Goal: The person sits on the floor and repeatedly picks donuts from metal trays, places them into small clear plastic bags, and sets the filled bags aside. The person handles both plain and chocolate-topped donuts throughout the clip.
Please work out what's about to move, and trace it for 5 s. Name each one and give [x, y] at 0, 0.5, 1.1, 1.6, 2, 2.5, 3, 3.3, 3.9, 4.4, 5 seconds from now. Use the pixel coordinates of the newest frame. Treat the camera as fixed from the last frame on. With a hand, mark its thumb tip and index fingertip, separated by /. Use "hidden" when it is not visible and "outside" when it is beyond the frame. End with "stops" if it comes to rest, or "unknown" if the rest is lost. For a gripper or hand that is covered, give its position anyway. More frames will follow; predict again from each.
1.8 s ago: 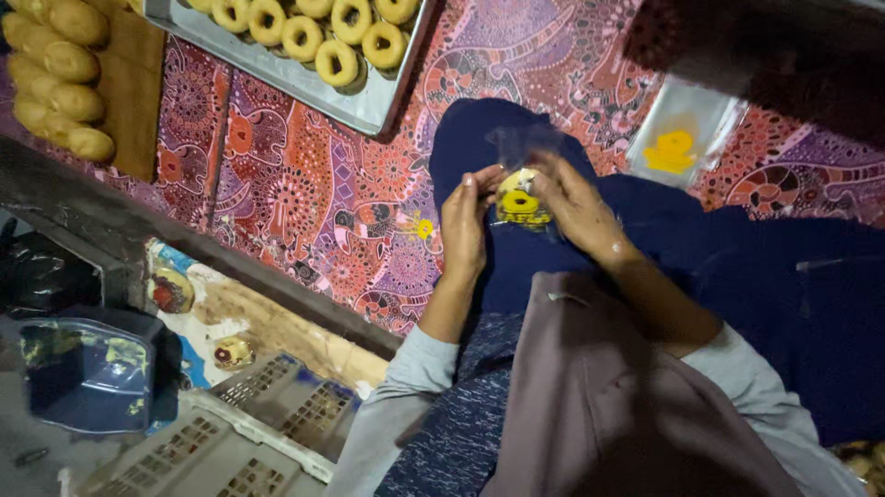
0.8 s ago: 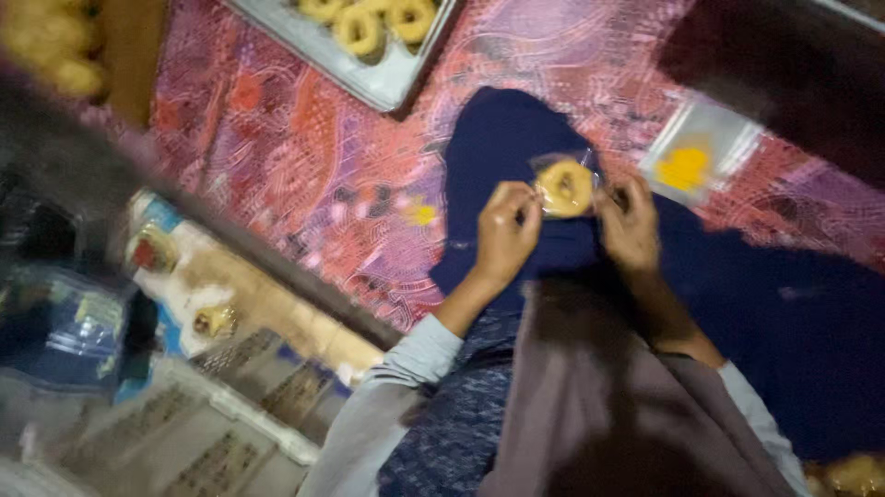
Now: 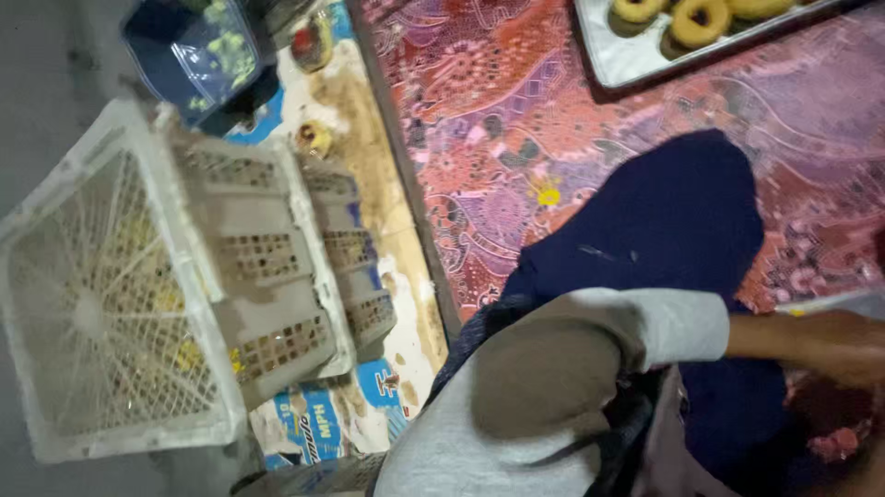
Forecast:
chocolate sprinkle donut: hidden hidden outside outside outside outside [836, 307] [846, 307] [784, 301] [875, 335] outside
clear plastic bag with yellow logo: hidden hidden outside outside outside outside [841, 294] [880, 302] [794, 289] [867, 332] outside

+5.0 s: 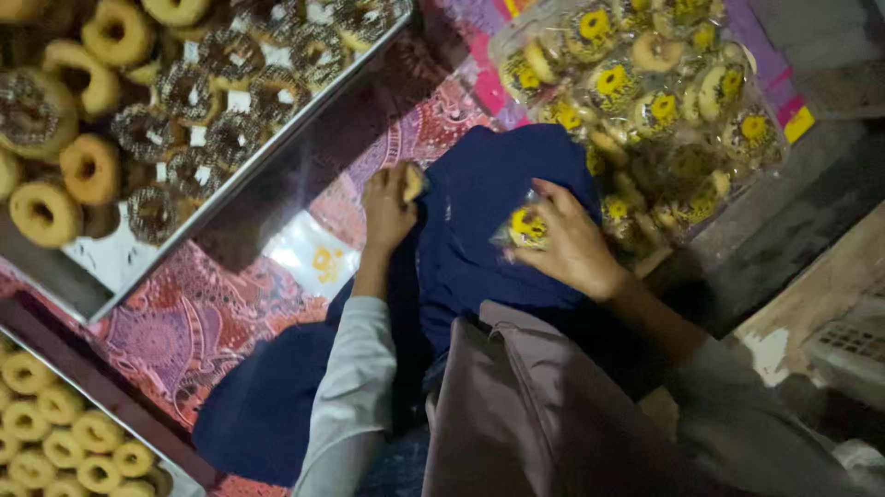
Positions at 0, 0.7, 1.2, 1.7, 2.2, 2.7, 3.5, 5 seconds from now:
chocolate sprinkle donut: [30, 110] [30, 110] [30, 110] [30, 110] [30, 110] [30, 110] hidden [143, 314]
clear plastic bag with yellow logo: hidden hidden [265, 251] [282, 231] [254, 271] [253, 289] [211, 305] [104, 333]
left hand: [416, 202]/[404, 160] [374, 223]/[372, 219] [276, 244]/[270, 231] [278, 254]/[276, 251] [263, 287]/[257, 286] [264, 305]/[231, 295] [191, 323]/[182, 318] [96, 354]/[104, 296]
right hand: [518, 254]/[531, 207] [379, 291]/[370, 237] [371, 222]/[379, 200] [313, 255]/[295, 230] [275, 284]/[272, 279] [252, 273]/[242, 249] [215, 325]/[189, 318] [134, 356]/[71, 315]

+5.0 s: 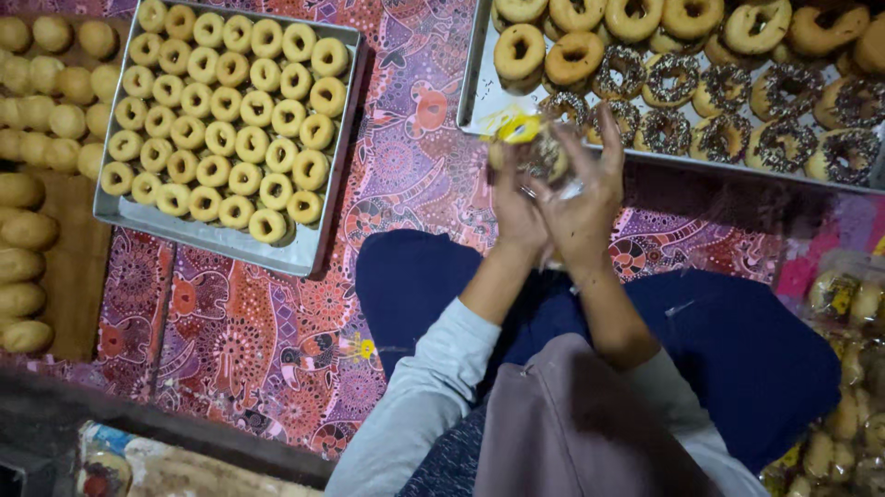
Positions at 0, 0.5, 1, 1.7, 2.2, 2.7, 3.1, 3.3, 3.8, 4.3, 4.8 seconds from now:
chocolate sprinkle donut: [532, 156] [460, 284] [423, 345] [444, 350] [428, 310] [504, 274] [612, 260] stops
clear plastic bag with yellow logo: [526, 145] [460, 286] [419, 339] [441, 347] [428, 309] [504, 274] [612, 257] [612, 266] stops
clear plastic bag with yellow logo: hidden hidden hidden hidden hidden hidden hidden hidden [558, 198] [561, 203] [554, 224]
left hand: [493, 146]/[529, 118] [454, 296]/[453, 285] [413, 313]/[414, 301] [400, 327]/[393, 307] [409, 325]/[414, 326] [495, 288]/[488, 291] [555, 208]/[558, 196] [550, 214]/[553, 194] [555, 214]/[559, 202] [558, 215]/[555, 200] [544, 221]/[541, 191]
right hand: [520, 178]/[559, 124] [480, 288]/[471, 265] [422, 326]/[409, 312] [463, 327]/[451, 306] [456, 296]/[457, 296] [514, 264]/[530, 238] [617, 208]/[620, 197] [590, 191]/[612, 184] [581, 181]/[618, 161] [571, 200]/[584, 186] [550, 208]/[551, 195]

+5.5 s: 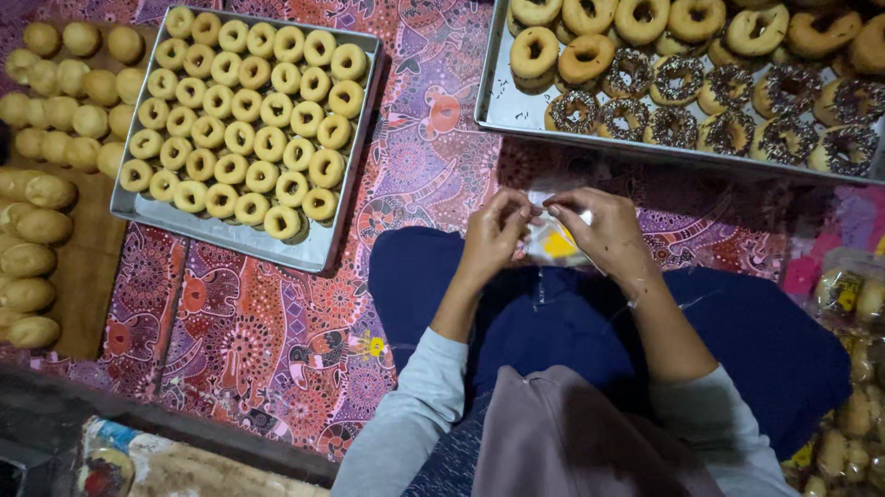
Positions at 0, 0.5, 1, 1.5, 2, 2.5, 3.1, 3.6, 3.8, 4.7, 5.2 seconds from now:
chocolate sprinkle donut: [534, 52] [534, 52] [526, 61] [532, 133] [476, 188] [429, 316] [440, 323] [439, 315] [456, 312] [439, 295] [559, 275]
clear plastic bag with yellow logo: [546, 221] [548, 179] [451, 161] [437, 165] [469, 178] [436, 308] [444, 314] [440, 309] [459, 310] [436, 296] [554, 277]
left hand: [524, 212]/[525, 210] [539, 218]/[536, 201] [418, 153]/[421, 150] [401, 172]/[417, 148] [459, 215]/[417, 185] [416, 305]/[419, 297] [426, 310]/[427, 298] [405, 298]/[408, 283] [439, 302]/[437, 289] [409, 302]/[412, 308] [529, 286]/[524, 286]
right hand: [556, 212]/[553, 200] [541, 224]/[543, 180] [539, 93]/[527, 68] [541, 157]/[567, 102] [483, 221]/[499, 169] [459, 298]/[452, 289] [447, 271]/[433, 253] [462, 297]/[447, 292] [488, 288]/[459, 284] [456, 292]/[458, 285] [560, 275]/[558, 264]

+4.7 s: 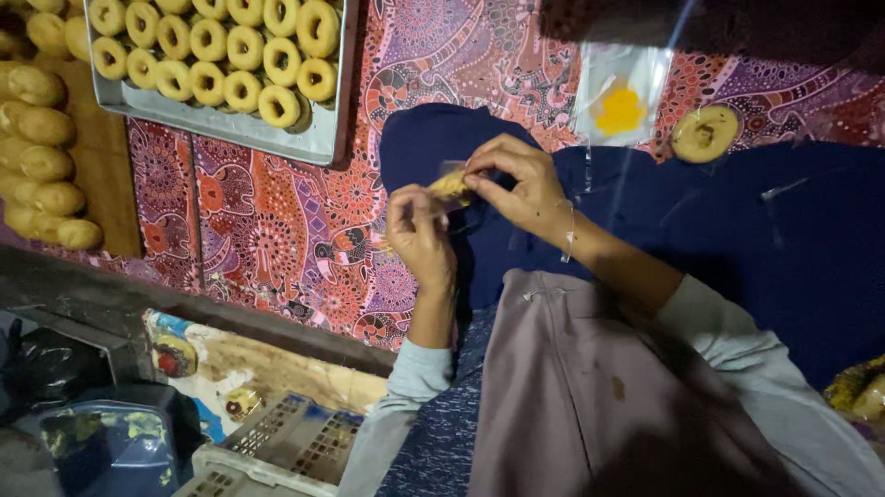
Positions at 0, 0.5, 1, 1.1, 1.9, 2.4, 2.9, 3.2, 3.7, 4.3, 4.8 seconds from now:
chocolate sprinkle donut: [704, 134] [704, 134] [731, 126] [767, 131] hidden hidden hidden hidden hidden hidden hidden
clear plastic bag with yellow logo: [704, 134] [704, 134] [731, 126] [771, 133] hidden hidden hidden hidden hidden hidden hidden
chocolate sprinkle donut: [451, 188] [606, 144] [685, 117] [751, 97] hidden hidden hidden hidden hidden hidden hidden
clear plastic bag with yellow logo: [451, 185] [606, 144] [685, 117] [751, 97] hidden hidden hidden hidden hidden hidden hidden
chocolate sprinkle donut: outside outside outside outside outside outside outside outside outside outside [618, 25]
clear plastic bag with yellow logo: hidden hidden hidden hidden [648, 46] [720, 94] [719, 82] [722, 77] [778, 19] outside [553, 6]
left hand: [420, 194]/[425, 201] [571, 160]/[565, 160] [725, 124]/[720, 104] [741, 148]/[746, 108] [652, 53]/[652, 50] [728, 113]/[739, 73] [687, 88]/[686, 86] [697, 79]/[698, 67] [731, 90]/[733, 49] outside [466, 1]/outside
right hand: [476, 178]/[477, 169] [613, 142]/[612, 126] [778, 131]/[767, 114] [824, 152]/[757, 136] outside [752, 100]/[749, 87] [786, 67]/[785, 55] [759, 87]/[781, 48] [734, 83]/[770, 0] outside [613, 64]/outside

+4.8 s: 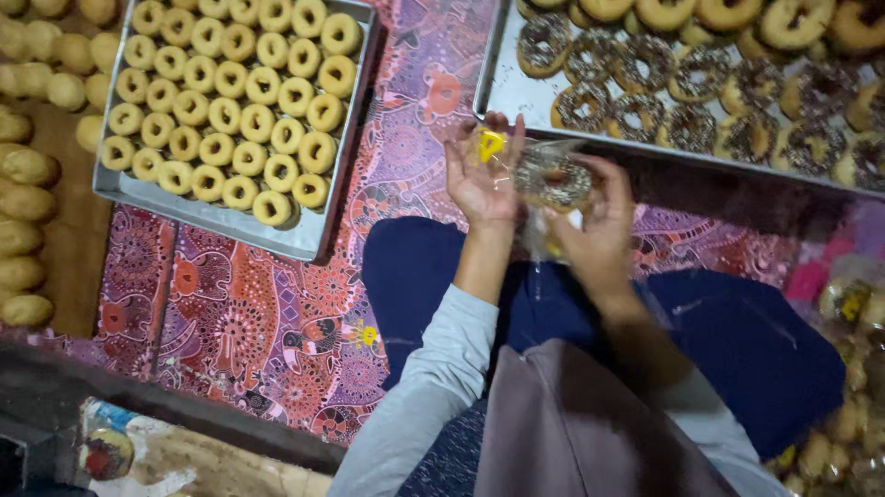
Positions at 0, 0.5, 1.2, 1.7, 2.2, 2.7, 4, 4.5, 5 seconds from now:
chocolate sprinkle donut: [553, 179] [539, 171] [433, 335] [427, 327] [439, 337] [447, 295] hidden [641, 277] [641, 277]
clear plastic bag with yellow logo: [509, 155] [539, 168] [433, 321] [424, 316] [435, 319] [447, 295] hidden [641, 277] [641, 277]
clear plastic bag with yellow logo: hidden hidden hidden hidden hidden hidden [594, 216] [569, 204] [544, 164]
left hand: [443, 144]/[466, 126] [562, 259]/[519, 198] [419, 304]/[425, 297] [420, 318]/[420, 305] [397, 309]/[408, 299] [423, 309]/[423, 322] [563, 218]/[563, 203] [587, 269]/[578, 263] [516, 221]/[531, 178]
right hand: [550, 207]/[585, 146] [540, 208]/[563, 159] [436, 323]/[429, 312] [484, 311]/[474, 278] [455, 299]/[450, 293] [481, 299]/[485, 301] [596, 252]/[610, 228] [572, 250]/[578, 211] [535, 215]/[530, 172]

